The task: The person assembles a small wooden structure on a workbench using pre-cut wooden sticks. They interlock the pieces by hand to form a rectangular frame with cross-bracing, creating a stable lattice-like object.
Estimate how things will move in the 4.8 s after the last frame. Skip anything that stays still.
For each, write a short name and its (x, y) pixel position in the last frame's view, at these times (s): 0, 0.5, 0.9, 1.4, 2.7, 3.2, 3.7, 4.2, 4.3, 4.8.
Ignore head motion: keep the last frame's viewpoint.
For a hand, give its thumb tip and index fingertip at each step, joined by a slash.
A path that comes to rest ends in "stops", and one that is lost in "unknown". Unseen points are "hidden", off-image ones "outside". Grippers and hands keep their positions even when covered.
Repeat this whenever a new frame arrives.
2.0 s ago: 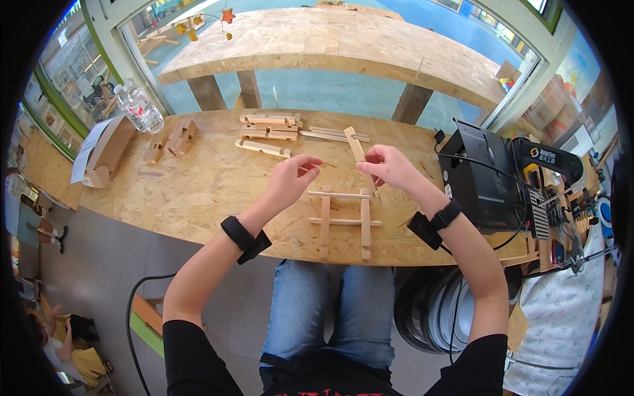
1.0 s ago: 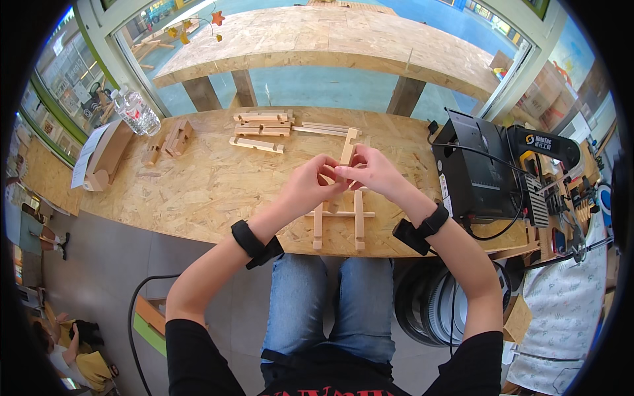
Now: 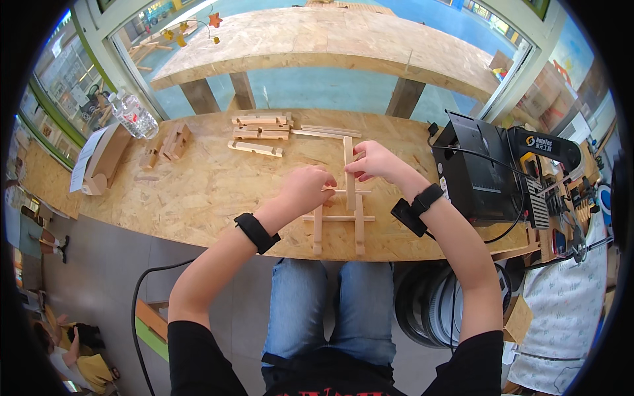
notched wooden beam: (350, 172) (352, 155) (367, 163) (364, 171) stops
notched wooden beam: (256, 148) (256, 148) (256, 148) (256, 148) (256, 148) (254, 148) (281, 154) (304, 163) (307, 164) (303, 169)
left hand: (330, 191)/(331, 186) (336, 196)/(336, 191) (336, 194)/(335, 192) (336, 195)/(335, 191) (309, 194)/(309, 190) (290, 185)/(289, 178) (283, 146)/(281, 141) (311, 153)/(302, 146) (314, 155)/(303, 145) (309, 157)/(297, 138)
right hand: (347, 167)/(351, 159) (351, 148)/(356, 138) (363, 158)/(364, 152) (361, 167)/(362, 158) (337, 137)/(335, 135) (280, 154)/(280, 148) (302, 177)/(302, 173) (311, 174)/(310, 168) (311, 176)/(309, 169) (326, 170)/(326, 160)

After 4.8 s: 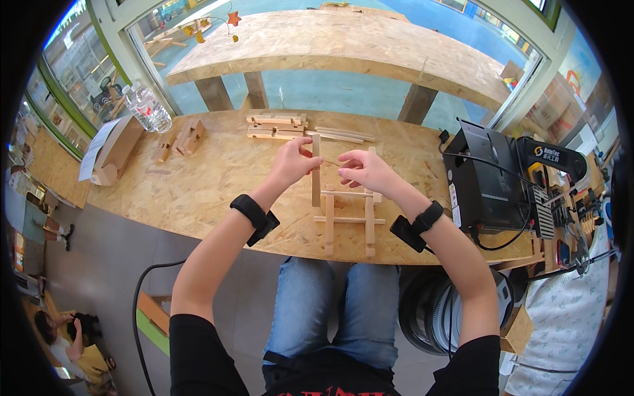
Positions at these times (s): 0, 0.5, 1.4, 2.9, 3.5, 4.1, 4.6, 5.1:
left hand: (322, 159)/(310, 140) (323, 161)/(315, 145) (319, 197)/(323, 182) (324, 197)/(324, 193) (314, 191)/(318, 185) (311, 191)/(315, 185) (289, 200)/(291, 193) (284, 198)/(286, 192)
right hand: (338, 171)/(338, 162) (354, 176)/(353, 165) (341, 194)/(338, 191) (376, 191)/(376, 186) (382, 191)/(379, 186) (386, 185)/(381, 181) (346, 139)/(344, 139) (344, 136)/(347, 135)

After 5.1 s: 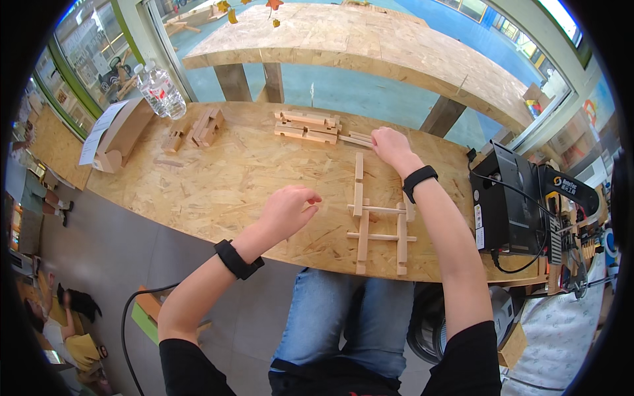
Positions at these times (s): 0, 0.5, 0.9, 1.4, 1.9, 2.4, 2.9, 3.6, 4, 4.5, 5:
thin wooden stick: (365, 144) (375, 145) (377, 181) stops
left hand: (314, 207)/(316, 200) (331, 198)/(331, 193) (352, 176)/(352, 169) (351, 180)/(351, 178) (348, 179)/(350, 178) (348, 179)/(349, 176) (347, 178)/(348, 176) (342, 200)/(344, 194) (353, 214)/(351, 207) (344, 211)/(349, 204) (344, 209)/(345, 202)
right hand: (375, 144)/(377, 143) (388, 147)/(389, 148) (392, 181)/(393, 183) (396, 177)/(394, 177) (409, 187)/(408, 185) (411, 185)/(408, 185) (412, 184)/(409, 185) (412, 175)/(408, 173) (394, 152)/(388, 150) (390, 153)/(384, 149) (386, 152)/(384, 148)

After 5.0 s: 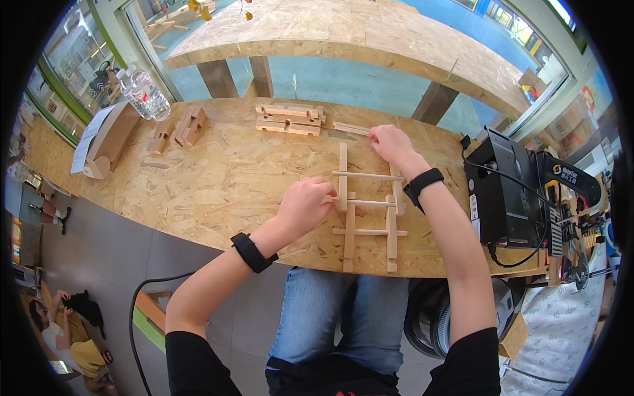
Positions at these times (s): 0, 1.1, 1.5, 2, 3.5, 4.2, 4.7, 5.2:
notched wooden beam: (343, 176) (342, 176) (342, 176) (333, 166) (314, 173) (333, 170) (342, 182) (342, 190)
thin wooden stick: (368, 175) (366, 176) (389, 140) (421, 177) (425, 181) stops
left hand: (330, 204)/(331, 196) (331, 199)/(330, 197) (346, 188)/(330, 197) (333, 179)/(321, 184) (316, 177)/(300, 175) (334, 184)/(319, 177) (337, 193)/(331, 187) (329, 202)/(331, 194)
right hand: (374, 142)/(372, 138) (358, 174)/(360, 172) (385, 142)/(386, 137) (416, 172)/(419, 170) (364, 199)/(362, 189) (335, 157)/(344, 131) (341, 169)/(341, 142) (342, 178)/(343, 152)

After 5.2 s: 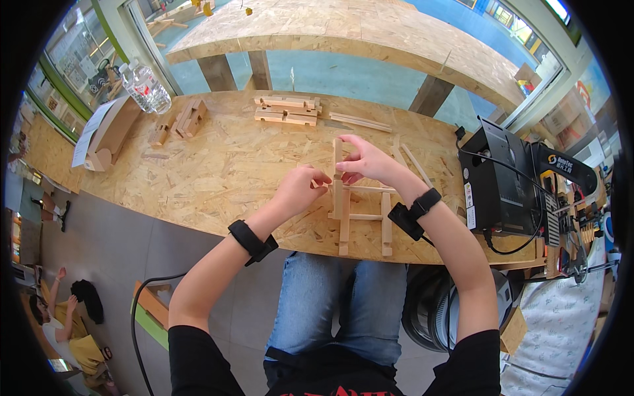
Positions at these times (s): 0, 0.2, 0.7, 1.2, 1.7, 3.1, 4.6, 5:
notched wooden beam: (338, 177) (338, 179) (335, 179) (324, 179) (334, 185) (323, 175) (339, 182) (326, 177)
left hand: (325, 189)/(327, 181) (325, 191)/(328, 181) (329, 183)/(328, 175) (325, 183)/(321, 172) (337, 189)/(333, 181) (324, 179)/(318, 168) (336, 183)/(332, 169) (326, 179)/(322, 165)
right hand: (338, 165)/(338, 141) (339, 168)/(340, 145) (336, 168)/(339, 145) (354, 185)/(344, 173) (355, 189)/(345, 182) (353, 190)/(345, 174) (354, 217)/(354, 203) (347, 221)/(349, 205)

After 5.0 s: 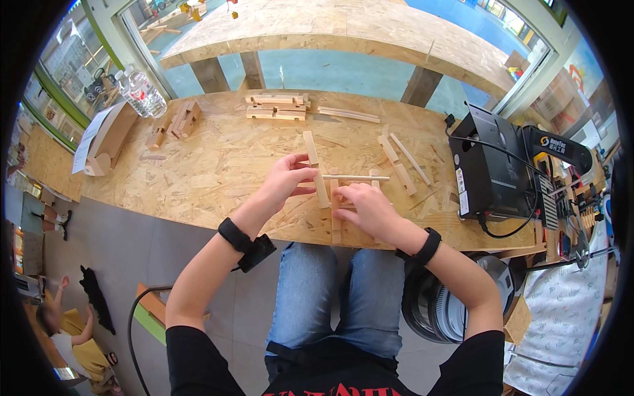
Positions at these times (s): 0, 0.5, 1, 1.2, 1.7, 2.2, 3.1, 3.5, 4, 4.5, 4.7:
notched wooden beam: (316, 168) (303, 177) (306, 180) (306, 179) (305, 180) (305, 179) (321, 174) (322, 174) (313, 174) (318, 173) (319, 174)
left hand: (316, 170)/(312, 157) (302, 182)/(300, 168) (303, 181)/(301, 169) (304, 181)/(301, 169) (302, 181)/(301, 169) (305, 181)/(301, 169) (317, 178)/(317, 162) (316, 177)/(316, 161) (309, 176)/(309, 161) (314, 175)/(314, 161) (315, 177)/(314, 162)
right hand: (338, 211)/(340, 194) (355, 208)/(361, 208) (357, 206)/(361, 205) (357, 205)/(361, 204) (357, 204)/(359, 198) (358, 205)/(359, 198) stops

